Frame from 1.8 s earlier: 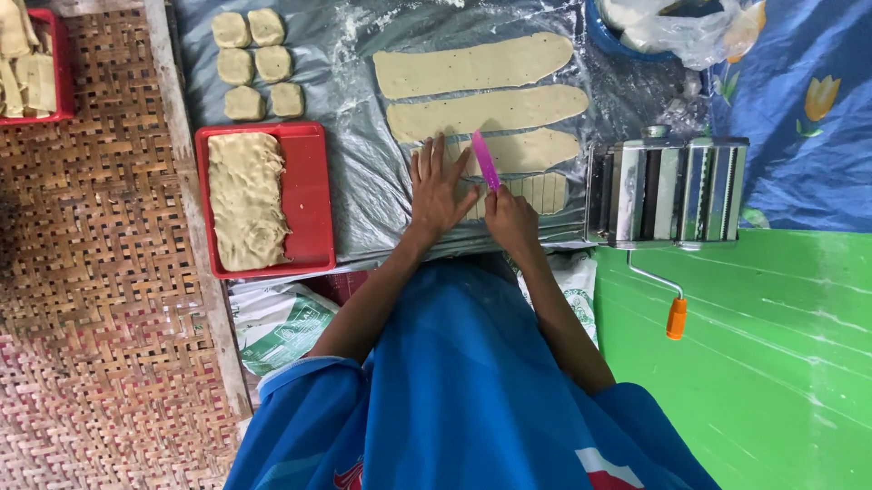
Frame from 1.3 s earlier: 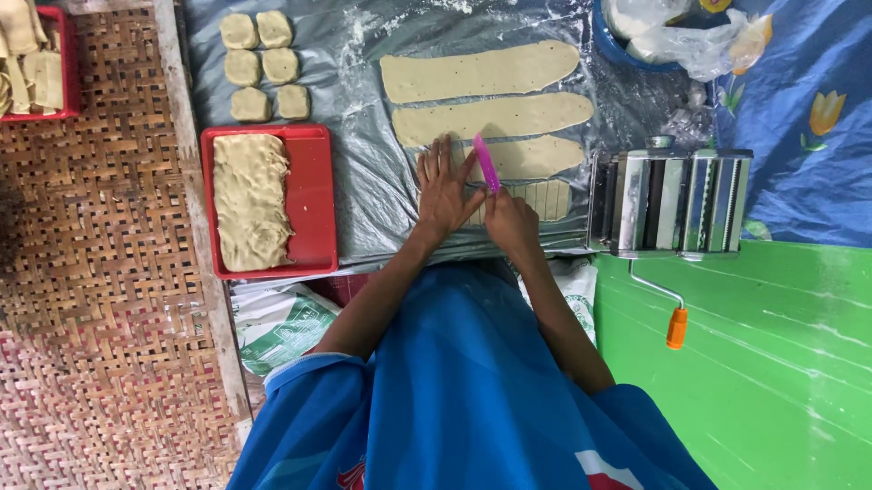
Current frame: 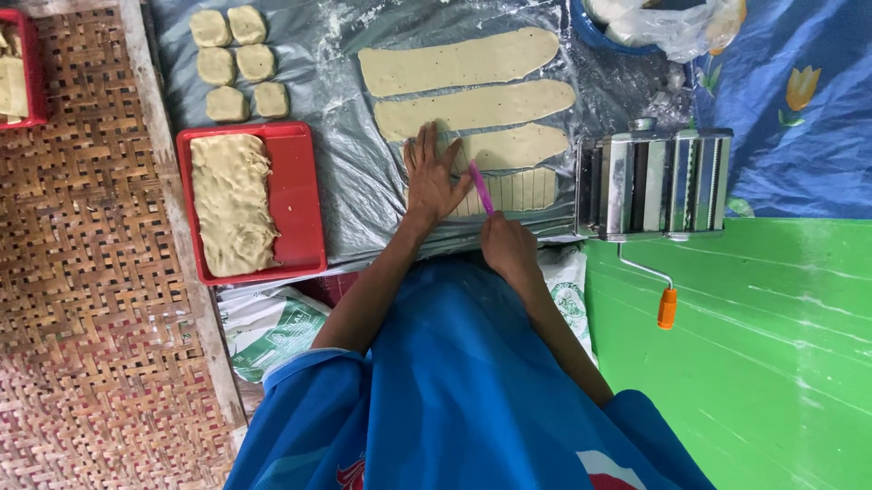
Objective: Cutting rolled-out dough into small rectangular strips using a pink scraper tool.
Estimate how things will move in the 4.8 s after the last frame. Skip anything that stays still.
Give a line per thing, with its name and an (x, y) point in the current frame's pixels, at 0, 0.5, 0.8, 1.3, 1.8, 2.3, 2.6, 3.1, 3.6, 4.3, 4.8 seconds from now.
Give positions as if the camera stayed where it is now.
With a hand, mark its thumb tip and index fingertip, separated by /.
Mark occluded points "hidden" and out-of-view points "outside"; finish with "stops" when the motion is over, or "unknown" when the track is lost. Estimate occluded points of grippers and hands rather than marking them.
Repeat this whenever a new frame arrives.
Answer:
pink plastic scraper: (485, 199) (477, 167) (487, 169) (487, 167) (485, 163) (489, 179) (492, 192) (492, 193) (486, 165) (496, 165) (495, 164)
left hand: (469, 177)/(460, 144) (465, 184)/(462, 154) (472, 185)/(471, 151) (474, 186)/(471, 156) (477, 184)/(471, 157) (477, 185)/(472, 158) (477, 187)/(473, 159) (477, 187)/(472, 160) (476, 190)/(472, 163) (479, 185)/(477, 151) (479, 184)/(477, 151)
right hand: (485, 219)/(492, 228) (477, 192)/(484, 197) (487, 192)/(493, 199) (487, 189)/(493, 197) (485, 185)/(492, 193) (487, 203)/(495, 211) (491, 212)/(497, 224) (490, 214)/(497, 224) (482, 187)/(487, 195) (495, 184)/(500, 194) (492, 187)/(498, 192)

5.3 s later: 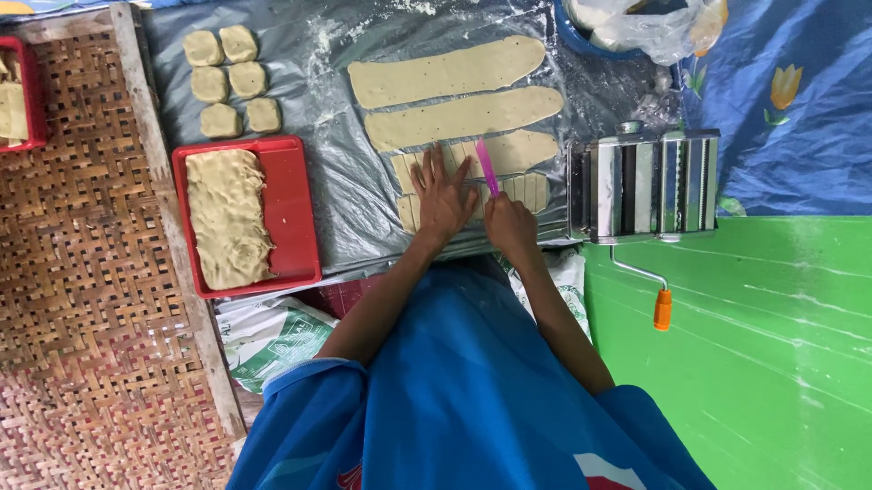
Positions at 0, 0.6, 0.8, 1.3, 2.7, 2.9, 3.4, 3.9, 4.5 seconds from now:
pink plastic scraper: (490, 178) (498, 204) (500, 208) (490, 175) (499, 169) (500, 170) (505, 187) (508, 199) (502, 186)
right hand: (489, 200)/(496, 206) (495, 222)/(503, 234) (500, 225)/(506, 237) (486, 197)/(494, 205) (499, 186)/(505, 192) (499, 188)/(506, 196) (504, 203)/(508, 215) (507, 216)/(513, 230) (499, 203)/(506, 215)

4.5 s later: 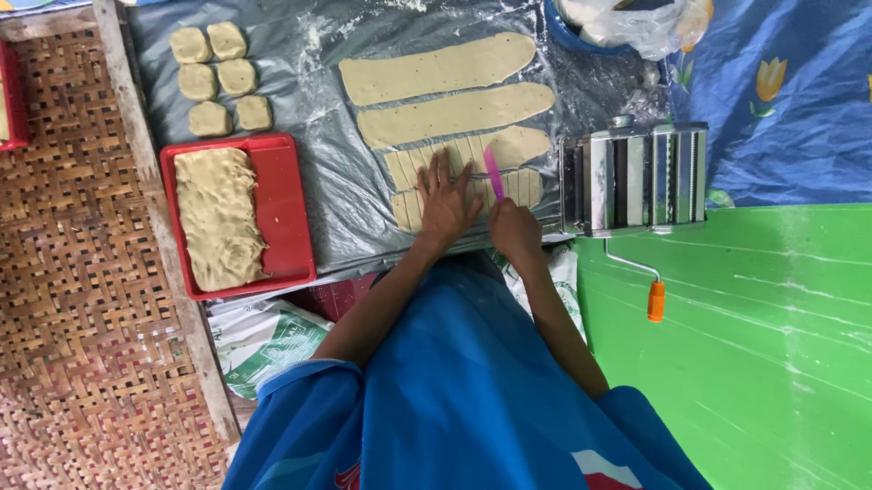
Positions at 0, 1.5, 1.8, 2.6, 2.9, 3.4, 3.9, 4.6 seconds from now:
pink plastic scraper: (497, 184) (504, 164) (503, 163) (507, 187) (509, 191) (513, 196) (509, 182) (518, 163)
right hand: (495, 202)/(501, 213) (499, 182)/(506, 195) (501, 181)/(506, 194) (504, 201)/(511, 216) (507, 206)/(513, 220) (512, 212)/(517, 225) (507, 199)/(510, 212) (513, 177)/(516, 190)

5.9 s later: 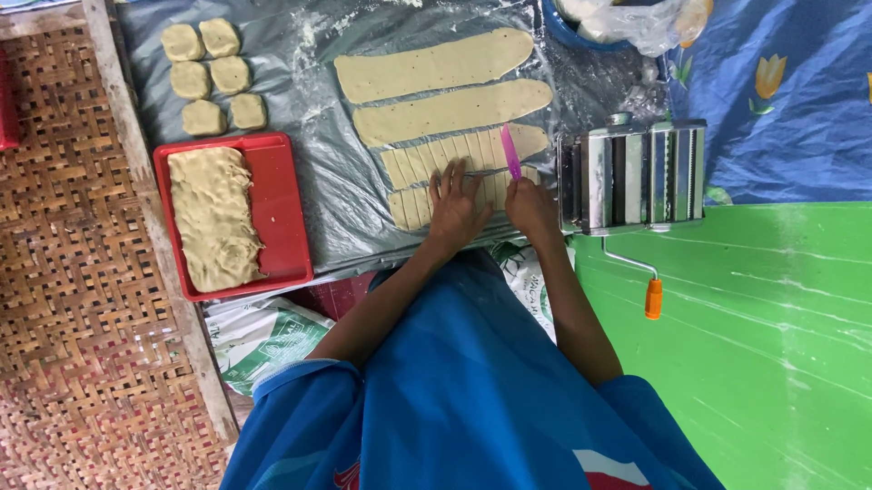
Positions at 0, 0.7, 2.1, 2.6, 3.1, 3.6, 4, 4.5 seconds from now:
pink plastic scraper: (514, 163) (522, 189) (533, 190) (528, 187) (516, 167) stops
right hand: (512, 182)/(516, 195) (519, 206)/(524, 219) (529, 203)/(533, 221) (522, 202)/(529, 220) (511, 183)/(517, 201) (514, 179)/(517, 196) stops

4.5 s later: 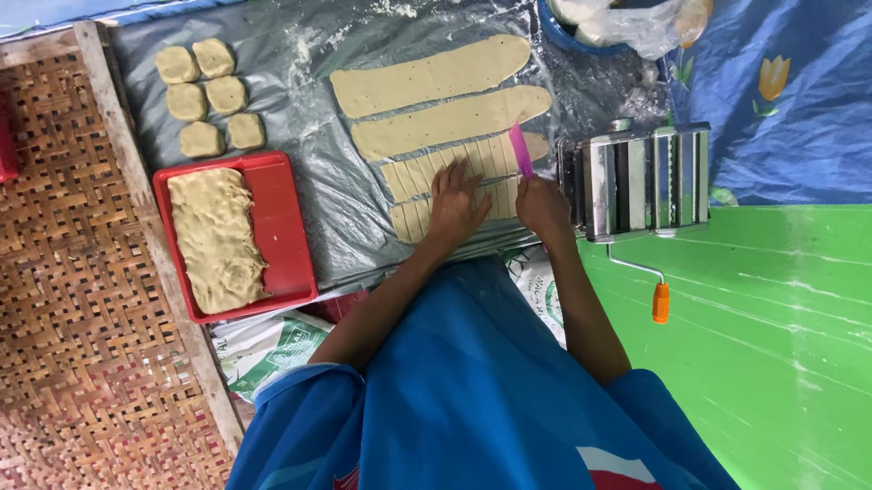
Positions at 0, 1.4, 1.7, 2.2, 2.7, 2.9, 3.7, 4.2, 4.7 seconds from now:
pink plastic scraper: (525, 163) (533, 177) (543, 165) (541, 179) (538, 178) (534, 177) (531, 155) (533, 159) (537, 181)
right hand: (521, 178)/(525, 192) (532, 193)/(534, 208) (536, 182)/(536, 199) (537, 195)/(543, 206) (533, 194)/(539, 206) (529, 194)/(536, 204) (528, 167)/(531, 183) (529, 173)/(530, 189) (534, 200)/(538, 216)

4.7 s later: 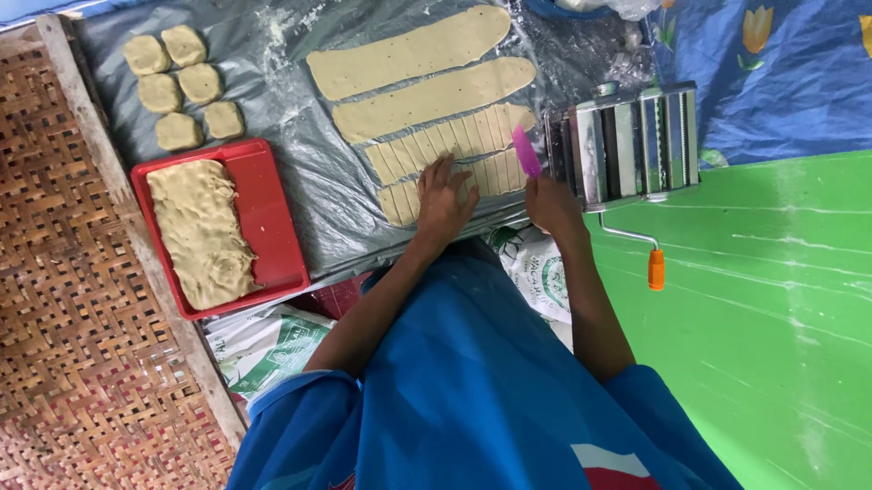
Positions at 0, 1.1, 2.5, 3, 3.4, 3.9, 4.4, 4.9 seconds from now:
pink plastic scraper: (529, 162) (531, 163) (527, 171) (527, 173) (526, 168) (534, 166) (484, 189) (388, 193)
left hand: (475, 185)/(470, 174) (475, 185)/(469, 173) (473, 186)/(468, 173) (472, 185)/(467, 171) (474, 184)/(469, 173) (485, 187)/(480, 176) (466, 166)/(463, 174) (366, 179)/(369, 190)
right hand: (527, 183)/(532, 198) (528, 181)/(536, 197) (522, 192)/(529, 209) (521, 193)/(529, 209) (523, 185)/(528, 202) (521, 192)/(523, 210) (484, 212)/(479, 221) (517, 131)/(524, 108)

